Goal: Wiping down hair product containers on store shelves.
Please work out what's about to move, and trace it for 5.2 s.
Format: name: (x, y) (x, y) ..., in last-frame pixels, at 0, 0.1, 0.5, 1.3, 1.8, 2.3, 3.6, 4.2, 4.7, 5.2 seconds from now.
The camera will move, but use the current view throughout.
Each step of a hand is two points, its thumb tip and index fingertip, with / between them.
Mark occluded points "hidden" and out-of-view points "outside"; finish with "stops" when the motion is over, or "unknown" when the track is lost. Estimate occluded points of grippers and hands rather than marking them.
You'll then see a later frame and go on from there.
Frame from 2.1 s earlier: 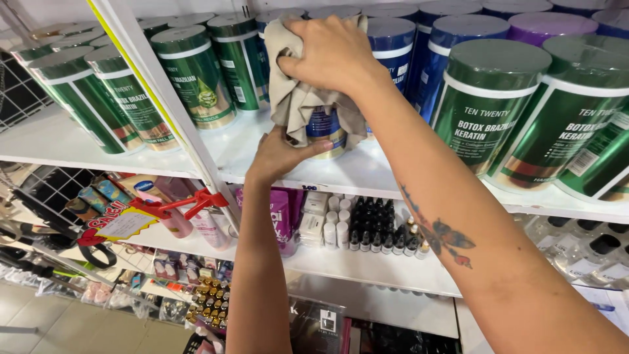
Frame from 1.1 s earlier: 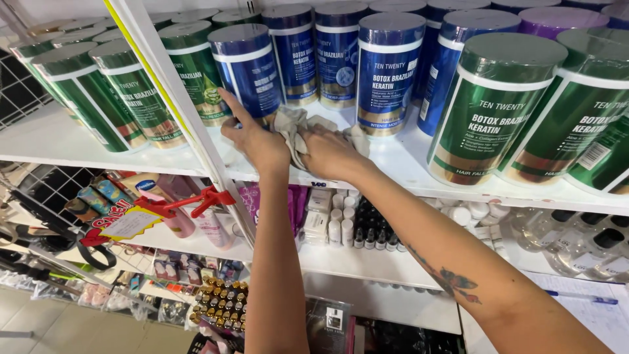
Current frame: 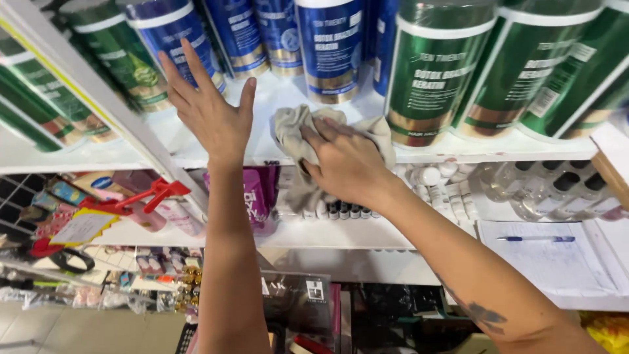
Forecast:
beige cleaning cloth: (310, 143) (327, 140) (362, 142) (336, 138) (305, 132) (308, 131) (263, 71) (233, 36) (252, 35) (272, 75)
blue keratin tub with price sticker: (330, 44) (330, 44) (338, 34) (233, 48) (234, 50) (233, 51) hidden (272, 58) (260, 49) (272, 45)
left hand: (256, 86)/(184, 47) (285, 78)/(212, 38) (366, 78)/(294, 26) (274, 87)/(197, 68) (279, 96)/(198, 71) (281, 95)/(199, 73) (288, 119)/(248, 85) (306, 115)/(255, 78) (293, 119)/(276, 95) (297, 119)/(272, 91)
right hand: (307, 162)/(307, 127) (327, 163)/(329, 132) (345, 167)/(349, 137) (318, 163)/(329, 159) (300, 126)/(301, 100) (308, 114)/(319, 98) (215, 7)/outside (227, 25)/outside (244, 65)/outside (286, 66)/(315, 30)

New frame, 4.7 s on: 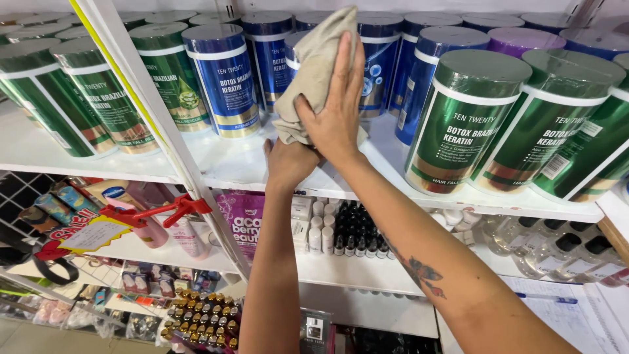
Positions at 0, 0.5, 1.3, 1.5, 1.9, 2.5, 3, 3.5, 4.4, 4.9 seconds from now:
beige cleaning cloth: (313, 74) (315, 108) (308, 120) (308, 118) (307, 112) (306, 109) (308, 108) (351, 117) (347, 138) (330, 172)
blue keratin tub with price sticker: (307, 84) (317, 82) (283, 79) (283, 79) (282, 80) (278, 79) (279, 78) (284, 76) (281, 78) (282, 81)
left hand: (326, 149)/(313, 125) (328, 150)/(309, 121) (294, 137)/(275, 119) (294, 138)/(277, 121) (294, 138)/(281, 122) (304, 141)/(289, 117) (304, 142)/(289, 116) (299, 132)/(288, 125) (304, 123)/(259, 105) (279, 111)/(239, 101)
right hand: (296, 97)/(350, 37) (330, 102)/(359, 75) (311, 133)/(324, 107) (311, 133)/(323, 103) (311, 134)/(316, 99) (313, 135)/(312, 97) (316, 135)/(313, 96) (316, 140)/(328, 102) (316, 168)/(317, 144) (311, 207)/(295, 179)

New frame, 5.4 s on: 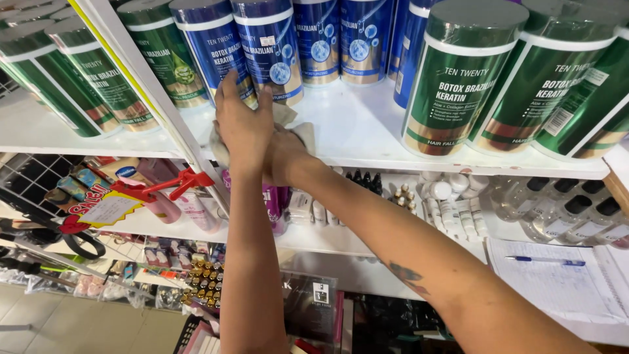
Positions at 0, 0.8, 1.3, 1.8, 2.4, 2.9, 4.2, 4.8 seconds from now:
beige cleaning cloth: (280, 133) (385, 123) (564, 116) (488, 2) (456, 46) (359, 75) (356, 43) (346, 37)
green keratin tub: (456, 79) (456, 79) (461, 80) (440, 87) (392, 69) (326, 57) (342, 69) (339, 70)
left hand: (267, 92)/(230, 72) (374, 69)/(366, 55) (488, 100)/(420, 27) (471, 114)/(421, 48) (415, 110)/(375, 36) (346, 101)/(305, 58) (369, 118)/(311, 67) (353, 118)/(315, 64)
right hand: (256, 166)/(253, 154) (348, 143)/(353, 135) (574, 150)/(598, 88) (461, 29)/outside (443, 95)/(472, 39) (360, 56)/(383, 3) (310, 23)/outside (338, 60)/(360, 10)

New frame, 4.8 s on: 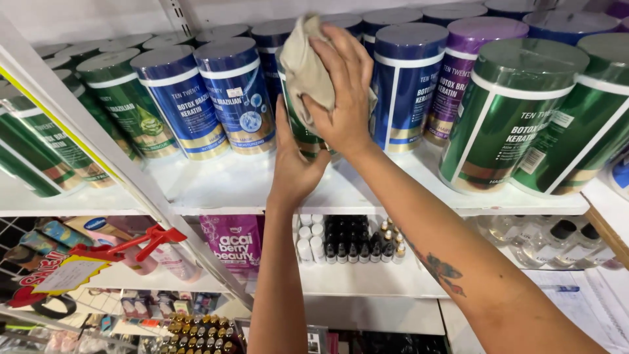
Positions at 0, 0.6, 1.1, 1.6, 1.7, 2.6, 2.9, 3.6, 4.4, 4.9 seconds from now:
beige cleaning cloth: (307, 69) (338, 87) (337, 93) (336, 93) (337, 92) (336, 93) (326, 119) (297, 76) (275, 58) (273, 56)
green keratin tub: (307, 98) (308, 90) (305, 90) (304, 89) (304, 88) (303, 87) (290, 86) (285, 84) (285, 90) (281, 84)
left hand: (325, 149)/(278, 97) (325, 142)/(281, 94) (321, 137)/(276, 94) (321, 135)/(275, 94) (320, 135)/(275, 93) (318, 134)/(273, 95) (303, 135)/(261, 97) (312, 141)/(254, 94) (310, 143)/(252, 94) (289, 142)/(256, 104)
right hand: (301, 92)/(318, 42) (348, 72)/(348, 58) (351, 73)/(345, 65) (349, 72)/(338, 70) (348, 72)/(339, 70) (348, 73)/(341, 66) (329, 98)/(337, 120) (250, 28)/(264, 6) (260, 50)/(263, 25) (275, 92)/(287, 33)

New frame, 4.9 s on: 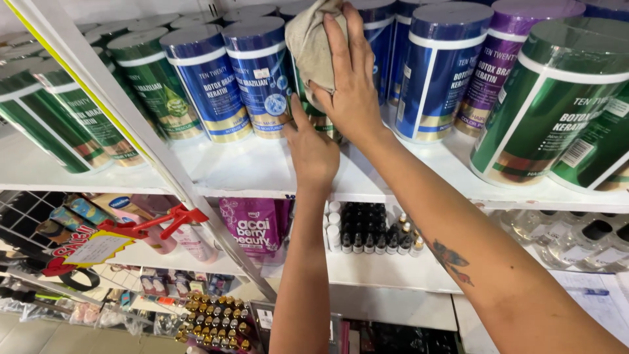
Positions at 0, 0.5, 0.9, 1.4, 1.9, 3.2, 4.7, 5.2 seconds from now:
beige cleaning cloth: (313, 47) (317, 57) (318, 61) (318, 67) (328, 66) (333, 64) (342, 64) (339, 72)
left hand: (320, 136)/(290, 96) (318, 133)/(289, 94) (318, 132)/(289, 94) (318, 132)/(288, 94) (315, 126)/(287, 92) (323, 127)/(291, 80) stops
right hand: (310, 84)/(330, 24) (310, 91)/(338, 33) (313, 91)/(343, 34) (314, 92)/(345, 37) (321, 93)/(356, 39) (324, 94)/(360, 38) (333, 83)/(365, 31) (330, 82)/(365, 33)

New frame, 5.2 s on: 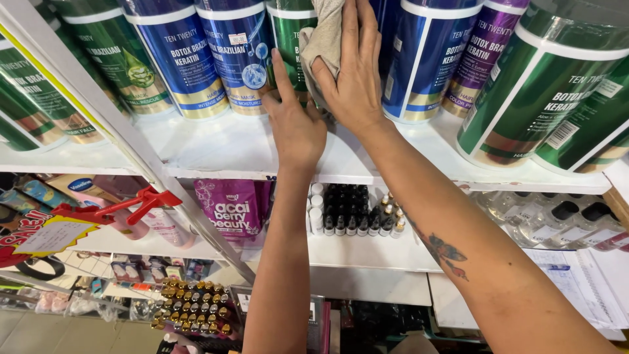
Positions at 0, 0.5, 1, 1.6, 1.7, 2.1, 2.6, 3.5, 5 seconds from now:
beige cleaning cloth: (324, 47) (320, 46) (338, 51) (340, 61) (341, 58) (340, 55) (339, 56) (340, 57) (363, 124)
green keratin tub: (297, 47) (295, 50) (304, 57) (302, 57) (302, 56) (301, 51) (300, 52) (302, 51) (295, 30)
left hand: (307, 104)/(270, 53) (310, 104)/(267, 53) (303, 97)/(269, 63) (308, 98)/(270, 63) (308, 98)/(269, 64) (307, 99)/(267, 62) (305, 99)/(266, 63) (306, 97)/(265, 62) (283, 67)/(268, 61)
right hand: (314, 58)/(353, 3) (315, 58)/(351, 8) (336, 51)/(354, 19) (338, 75)/(350, 48) (338, 76)/(350, 49) (337, 76)/(350, 46) (335, 76)/(349, 46) (336, 76)/(350, 47) (356, 79)/(351, 62)

